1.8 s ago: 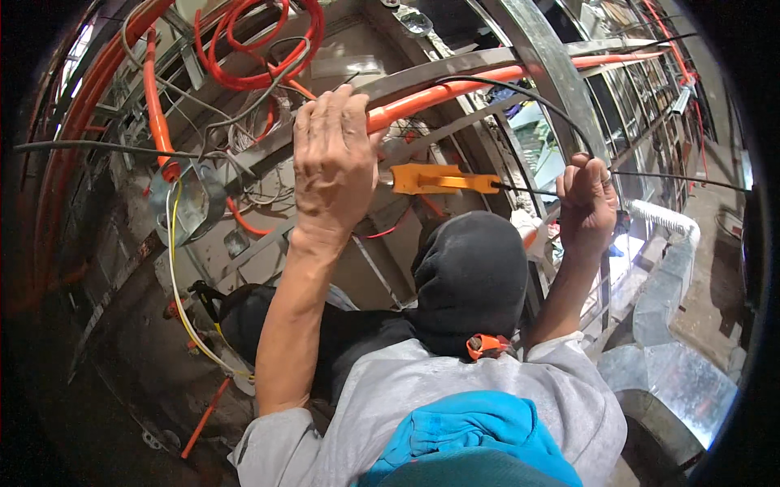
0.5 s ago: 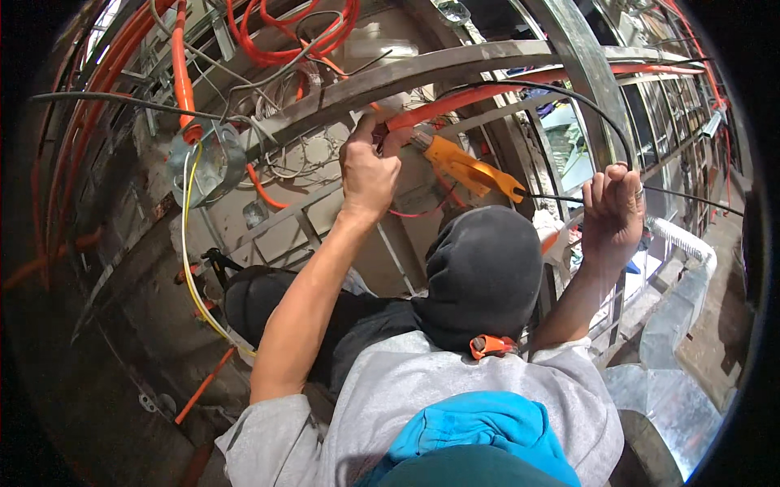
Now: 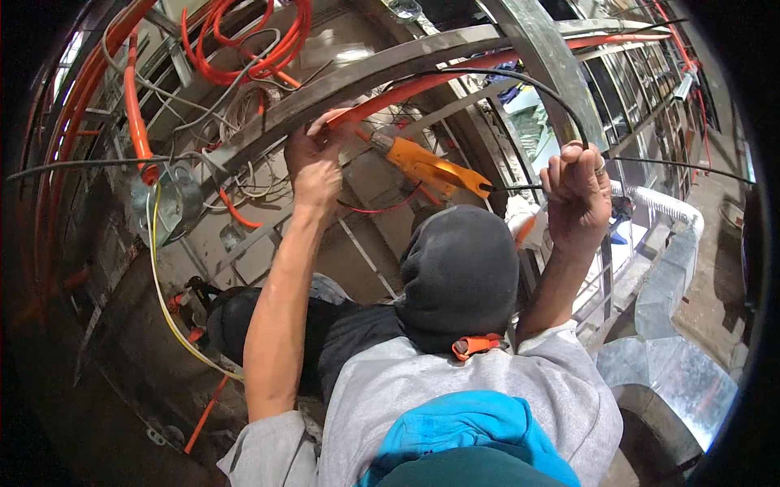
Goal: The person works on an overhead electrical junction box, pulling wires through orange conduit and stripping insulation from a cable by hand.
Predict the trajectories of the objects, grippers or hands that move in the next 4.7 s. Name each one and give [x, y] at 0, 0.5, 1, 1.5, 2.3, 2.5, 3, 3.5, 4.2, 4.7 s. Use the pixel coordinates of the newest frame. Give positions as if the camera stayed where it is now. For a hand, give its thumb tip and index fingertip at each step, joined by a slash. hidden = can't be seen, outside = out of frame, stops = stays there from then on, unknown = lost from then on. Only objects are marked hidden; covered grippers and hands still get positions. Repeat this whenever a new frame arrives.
short black cable: [530, 82] [518, 92] [444, 239] [441, 155] [432, 203] [423, 203] [428, 201] [415, 209] [416, 219] [404, 230]
left hand: [356, 126]/[352, 113] [355, 129]/[348, 113] [373, 137]/[369, 100] [304, 211]/[315, 199] [413, 225]/[411, 222] [406, 219]/[403, 217] [372, 203]/[369, 213] [355, 192]/[340, 207] [377, 212]/[364, 216] [349, 218]/[334, 227]
right hand: [594, 158]/[567, 151] [586, 176]/[560, 171] [533, 315]/[510, 273] [559, 254]/[538, 220] [437, 226]/[429, 209] [443, 211]/[428, 208] [463, 183]/[474, 177] [442, 184]/[450, 187] [433, 191]/[439, 191] [432, 179]/[425, 187]

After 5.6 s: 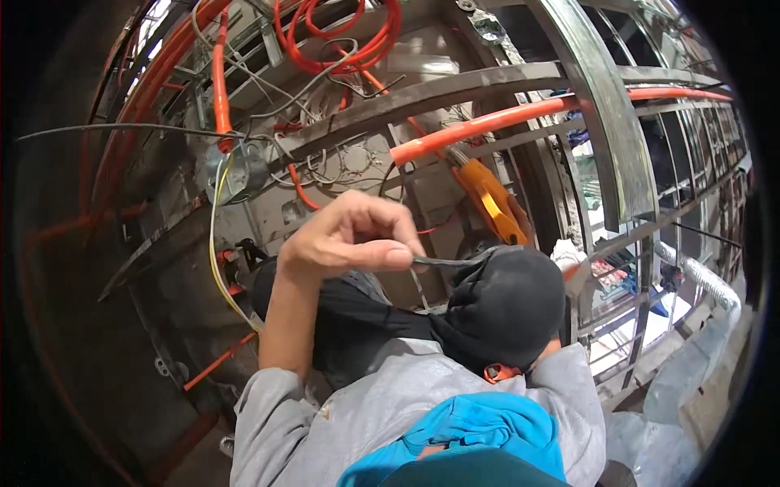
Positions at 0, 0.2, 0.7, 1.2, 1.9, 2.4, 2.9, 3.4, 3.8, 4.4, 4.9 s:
long orange conduit pipe: [542, 108] [542, 108] [542, 108] [541, 104] [541, 95] [532, 95] [610, 93] [616, 97] [620, 98] [535, 102] [538, 105]
short black cable: [461, 262] [447, 258] [413, 280] hidden hidden hidden hidden hidden hidden hidden hidden
yellow-orange heat gun: [490, 201] [488, 199] [491, 198] [491, 198] [496, 199] [488, 200] [485, 195] [508, 201] [495, 201] [545, 204] [559, 201]
left hand: [404, 259]/[411, 260] [376, 267]/[383, 269] [374, 249]/[360, 224] [399, 150]/[393, 151] [405, 137]/[397, 149] [405, 138]/[396, 143] [425, 162]/[415, 155] [428, 167]/[420, 164] [427, 162]/[415, 160] stops
right hand: [512, 218]/[499, 221] [509, 218]/[496, 222] [515, 217]/[502, 222] [509, 205]/[493, 209] [505, 201]/[496, 205] [494, 200]/[488, 200] [491, 197]/[488, 200] [506, 200]/[496, 197] [500, 201]/[493, 202] [545, 213]/[540, 209] [565, 213]/[562, 213]

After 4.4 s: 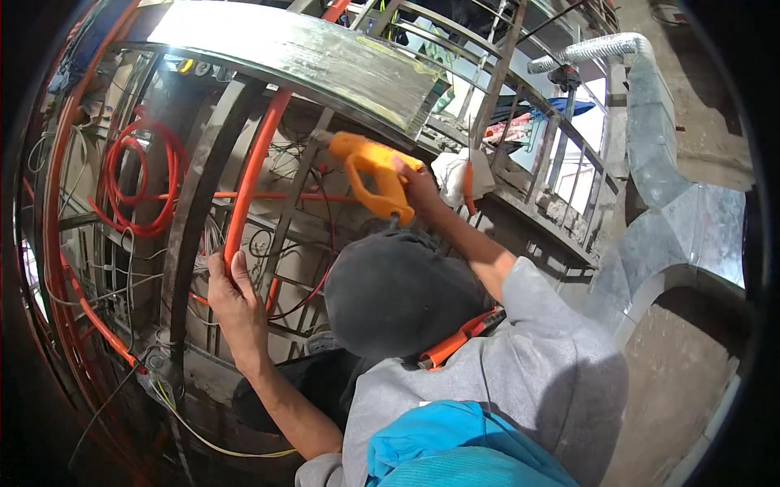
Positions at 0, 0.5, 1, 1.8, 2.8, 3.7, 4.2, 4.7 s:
long orange conduit pipe: [277, 110] [285, 105] [280, 113] [292, 118] [324, 92] [269, 109] [267, 105] [270, 102]
yellow-orange heat gun: [372, 168] [390, 148] [314, 123] [293, 164] [300, 164] [295, 154] [281, 154] [281, 154]
left hand: [238, 254]/[237, 261] [241, 253]/[239, 261] [241, 249]/[239, 249] [244, 250]/[240, 249] [265, 248]/[252, 236] [216, 292]/[221, 283] [231, 292]/[235, 289] [226, 274]/[204, 251]
right hand: [398, 159]/[396, 158] [417, 140]/[418, 139] [330, 107]/[340, 105] [282, 143]/[293, 132] [300, 151]/[295, 137] [305, 146]/[297, 137] [356, 197]/[346, 187] [490, 175]/[495, 160]

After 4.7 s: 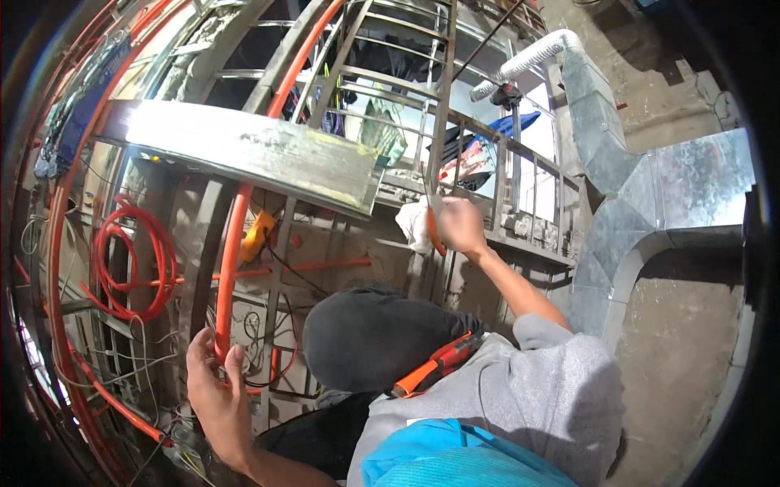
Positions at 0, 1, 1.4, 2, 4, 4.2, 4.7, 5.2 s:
long orange conduit pipe: [244, 195] [277, 104] stops
saw blade with orange handle: [433, 225] [451, 200] [323, 9] hidden hidden hidden hidden [246, 38]
left hand: [233, 348]/[210, 330] [242, 228]/[191, 187] [251, 224]/[209, 198] [249, 228]/[217, 202] [255, 234]/[224, 230] [257, 240]/[227, 238] [255, 250]/[223, 245] [255, 273]/[219, 263]
right hand: [449, 215]/[451, 200] [453, 207]/[457, 191] [327, 14]/outside [262, 27]/[258, 17] unknown

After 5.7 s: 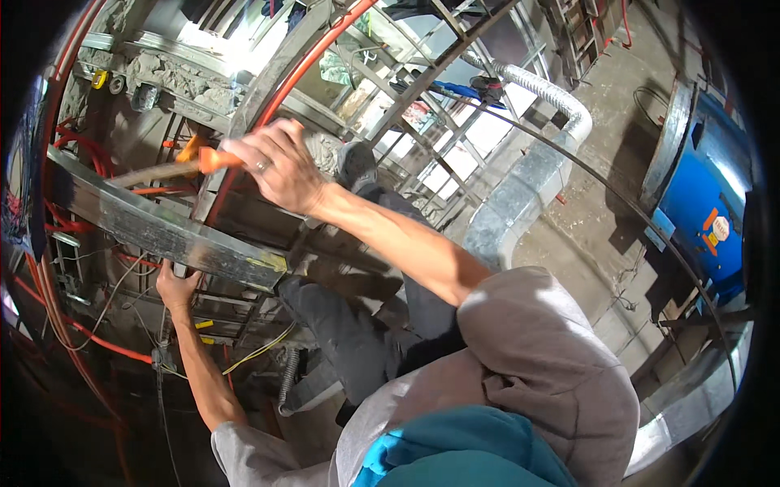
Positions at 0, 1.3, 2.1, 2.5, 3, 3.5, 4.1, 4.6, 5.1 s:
saw blade with orange handle: [213, 159] [431, 180] [454, 14] [468, 4] [463, 2] outside outside outside outside
left hand: [191, 274]/[167, 262] [192, 270]/[170, 258] [191, 273]/[163, 259] [191, 272]/[170, 258] [189, 270]/[163, 263] [189, 276]/[173, 277] [184, 278]/[170, 273] [176, 288]/[148, 276] [384, 77]/[386, 41]
right hand: [245, 166]/[228, 147] [433, 187]/[436, 185] [459, 28]/[461, 21] [472, 14]/[471, 14] [472, 14]/[472, 14] [480, 11]/[478, 13] outside outside outside

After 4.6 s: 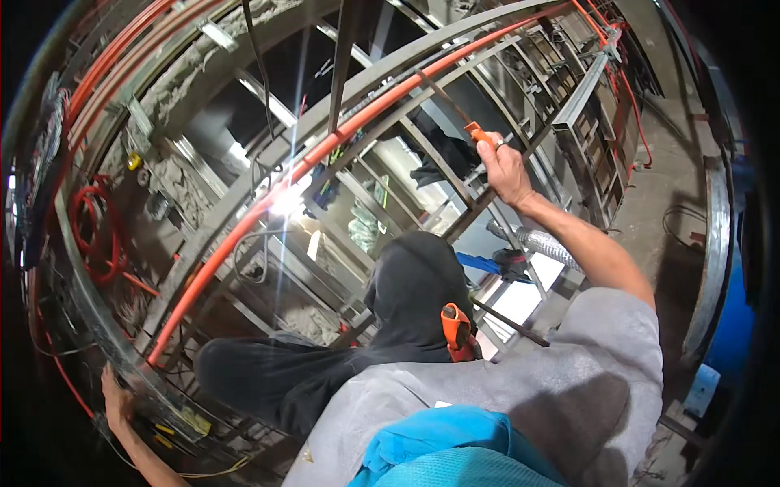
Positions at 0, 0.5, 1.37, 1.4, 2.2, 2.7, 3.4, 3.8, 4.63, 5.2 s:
long orange conduit pipe: [323, 149] [323, 149] [325, 130] [320, 136] [310, 149] [314, 154] [298, 161] [257, 193] stops
saw blade with orange handle: [475, 131] [500, 80] [502, 345] [503, 347] [499, 139] [467, 146] [457, 130] [460, 124] [477, 130] [486, 130]
left hand: [128, 384]/[108, 358] [295, 274]/[293, 224] [386, 127]/[386, 85] [386, 127]/[386, 86] [399, 98]/[381, 102] [414, 101]/[390, 105] [411, 102]/[397, 107] [425, 93]/[405, 97] [433, 91]/[427, 92] [434, 84]/[421, 88]
right hand: [486, 142]/[485, 136] [509, 82]/[509, 80] [512, 366]/[506, 345] [516, 371]/[510, 352] [510, 155]/[508, 128] [473, 155]/[472, 133] [461, 137]/[456, 122] [461, 131]/[459, 115] [475, 139]/[473, 122] [473, 131]/[471, 116]

